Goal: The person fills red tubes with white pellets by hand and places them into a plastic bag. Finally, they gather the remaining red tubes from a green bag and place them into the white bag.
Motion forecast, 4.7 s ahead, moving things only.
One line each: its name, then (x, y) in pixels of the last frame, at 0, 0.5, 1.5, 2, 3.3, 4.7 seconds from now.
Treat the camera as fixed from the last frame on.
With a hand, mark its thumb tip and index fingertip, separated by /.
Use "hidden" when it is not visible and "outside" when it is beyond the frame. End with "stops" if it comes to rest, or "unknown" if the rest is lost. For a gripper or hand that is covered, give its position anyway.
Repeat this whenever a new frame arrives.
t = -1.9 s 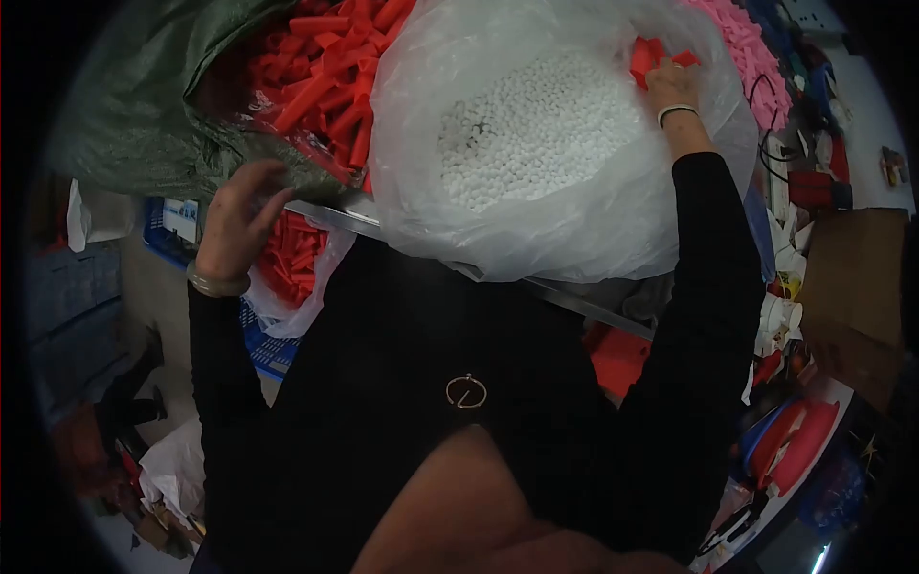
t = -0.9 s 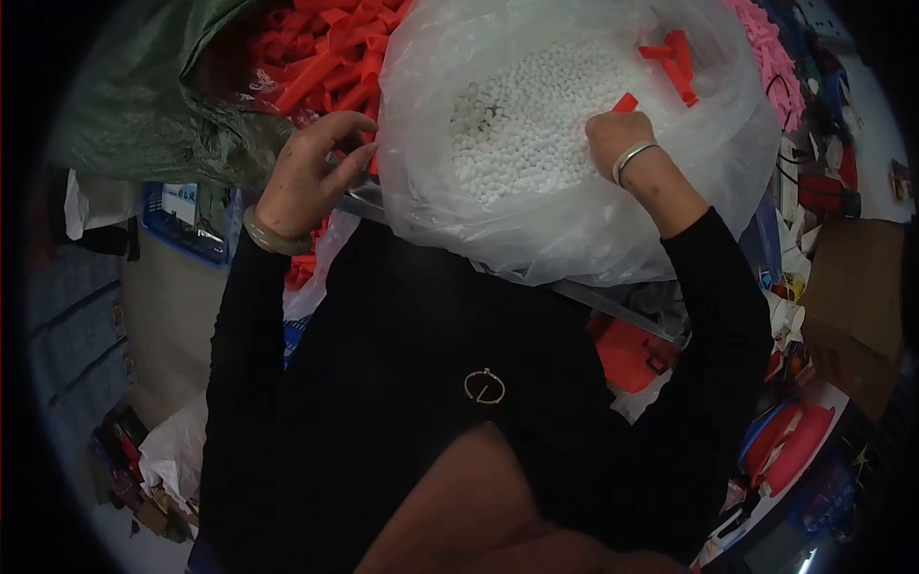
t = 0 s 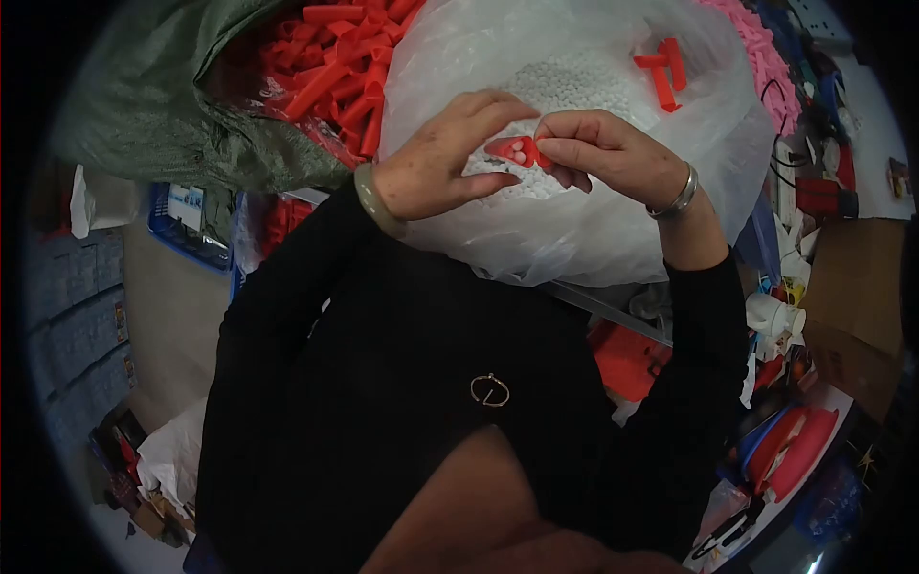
red plastic tube: (517, 151) (517, 112) hidden hidden hidden hidden
red plastic tube: (663, 88) (663, 88) (654, 76) (587, 143) (531, 148) hidden
left hand: (515, 168)/(532, 125) (526, 134)/(520, 117) (283, 187)/(278, 165) (321, 163)/(323, 143) (526, 177)/(529, 154) (294, 162)/(294, 139)
right hand: (542, 145)/(552, 176) (517, 140)/(530, 96) (663, 94)/(667, 92) (588, 137)/(593, 133) (553, 129)/(561, 137) (635, 86)/(636, 84)

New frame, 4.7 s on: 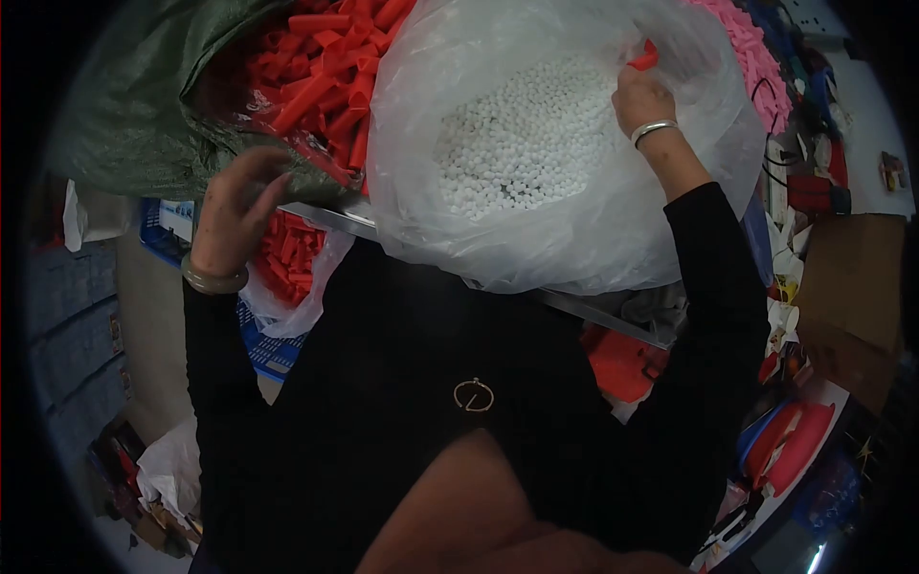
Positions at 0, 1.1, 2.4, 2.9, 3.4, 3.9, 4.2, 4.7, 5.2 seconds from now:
red plastic tube: hidden (509, 138) (248, 259) hidden hidden hidden hidden hidden hidden
red plastic tube: (645, 57) (645, 57) (636, 63) (635, 70) (616, 57) (471, 131) (503, 143) (508, 149) (450, 166)
left hand: (282, 179)/(282, 155) (371, 170)/(376, 144) (246, 255)/(237, 232) (303, 167)/(304, 148) (343, 170)/(345, 155) (355, 164)/(360, 148) (443, 164)/(449, 131) (517, 176)/(514, 166) (425, 202)/(413, 173)
right hand: (625, 90)/(626, 88) (523, 121)/(513, 137) (649, 47)/(649, 44) (662, 79)/(660, 74) (579, 71)/(579, 66) (479, 126)/(485, 140) (522, 133)/(526, 156) (539, 142)/(535, 127) (452, 216)/(422, 160)

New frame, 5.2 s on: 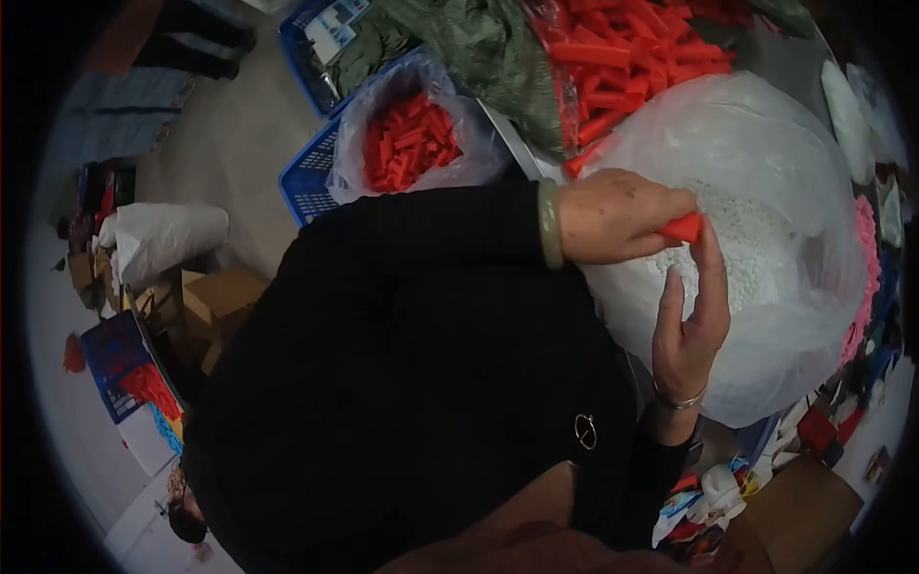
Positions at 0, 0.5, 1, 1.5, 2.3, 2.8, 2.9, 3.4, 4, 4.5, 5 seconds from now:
translucent plastic bag of white pellets: (740, 244) (740, 244) (721, 278) (776, 296) (737, 273) (727, 259) (722, 257) (731, 249) (777, 274) (750, 308) (739, 290)
left hand: (663, 241)/(673, 214) (431, 123)/(431, 95) (602, 205)/(672, 219) (740, 177)/(763, 186) (813, 252)/(844, 241) (791, 161)/(799, 142) (791, 154)/(797, 138) (786, 117)/(795, 103) (770, 60)/(782, 49) (750, 21)/(766, 6) unknown
right hand: (679, 272)/(703, 220) (678, 314)/(710, 277) (625, 378)/(674, 337) (762, 388)/(771, 383) (774, 294)/(808, 290) (813, 335)/(861, 340) (807, 329)/(853, 337) (833, 347)/(841, 345) (864, 398)/(875, 397) (788, 443)/(813, 434) (802, 455)/(821, 441)

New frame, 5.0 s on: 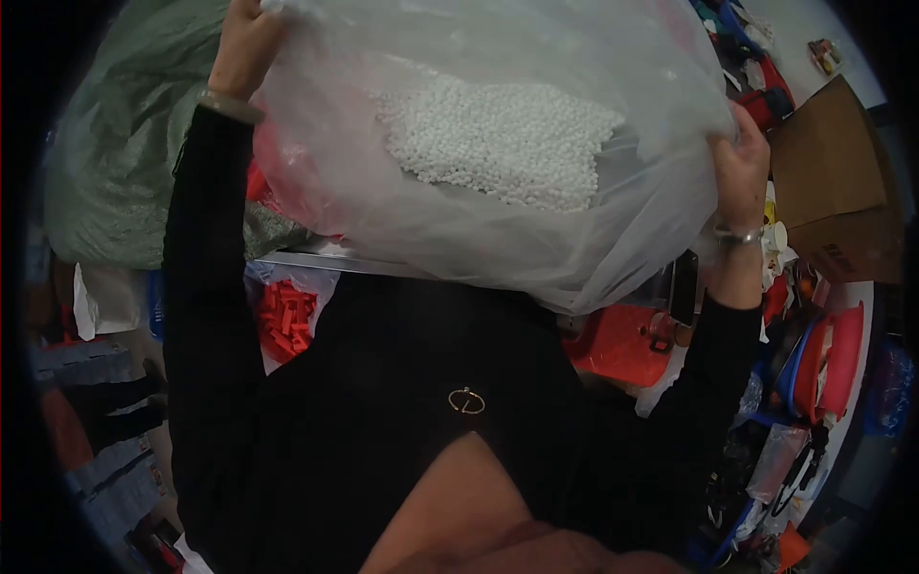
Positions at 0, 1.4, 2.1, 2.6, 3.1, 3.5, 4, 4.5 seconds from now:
translucent plastic bag of white pellets: (495, 143) (486, 144) (492, 141) (491, 148) (469, 115) stops
bunch of red tubes: hidden hidden hidden hidden hidden hidden (255, 151) (266, 122)
right hand: (707, 128)/(704, 98) (578, 41)/(578, 38) (617, 21)/(597, 29) (577, 59)/(599, 60) (449, 8)/outside (291, 206)/(294, 189) (286, 186)/(290, 147) (280, 170)/(299, 88)

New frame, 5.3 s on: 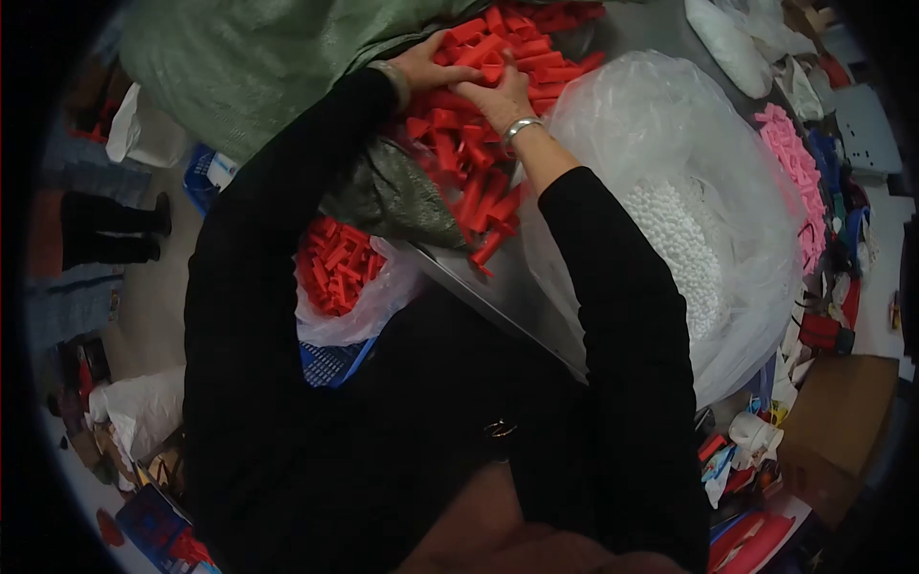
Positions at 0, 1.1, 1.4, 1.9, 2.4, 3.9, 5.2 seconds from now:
bunch of red tubes: (478, 55) (744, 228) (724, 233) stops
small handful of red tubes: hidden hidden hidden (488, 243) (489, 222) (498, 231) hidden
left hand: (474, 77)/(456, 36) (731, 243)/(755, 186) (676, 162)/(697, 126) (441, 157)/(438, 118) (399, 211)/(412, 142) (444, 121)/(434, 66) (535, 51)/(544, 11)
right hand: (445, 88)/(505, 48) (741, 248)/(779, 230) (746, 270)/(764, 225) (505, 247)/(493, 216) (517, 230)/(490, 198) (511, 253)/(483, 230) (620, 44)/(606, 27)

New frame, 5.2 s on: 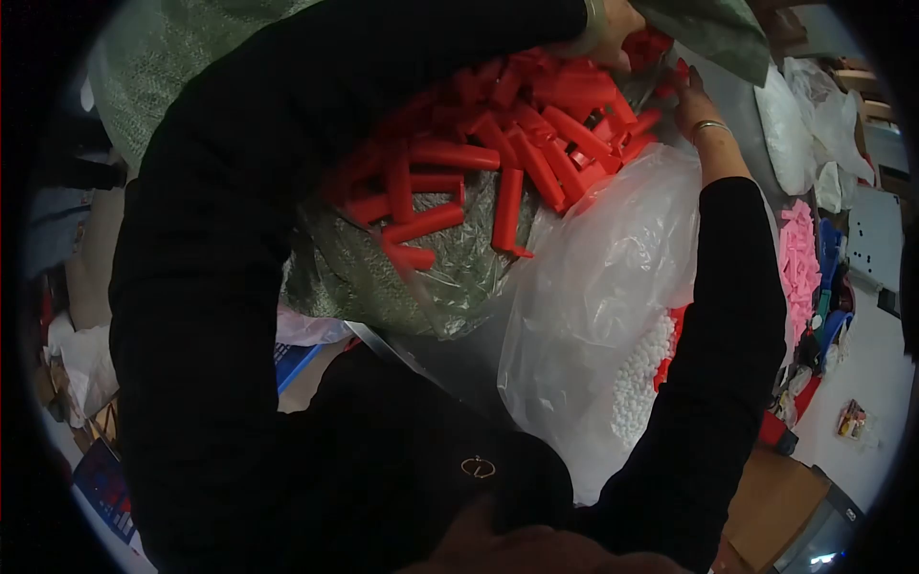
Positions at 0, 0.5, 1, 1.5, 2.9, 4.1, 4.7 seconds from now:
bunch of red tubes: hidden hidden hidden hidden (448, 75) (574, 35) (711, 397)
left hand: (582, 92)/(610, 39) (530, 150)/(593, 103) (507, 139)/(567, 95) (491, 82)/(505, 19) (416, 117)/(433, 9) (565, 61)/outside (684, 405)/(744, 359)
right hand: (680, 103)/(671, 74) (672, 110)/(669, 90) (629, 166)/(627, 120) (680, 121)/(684, 87) (461, 133)/(492, 28) (574, 116)/(621, 17) (714, 415)/(754, 377)

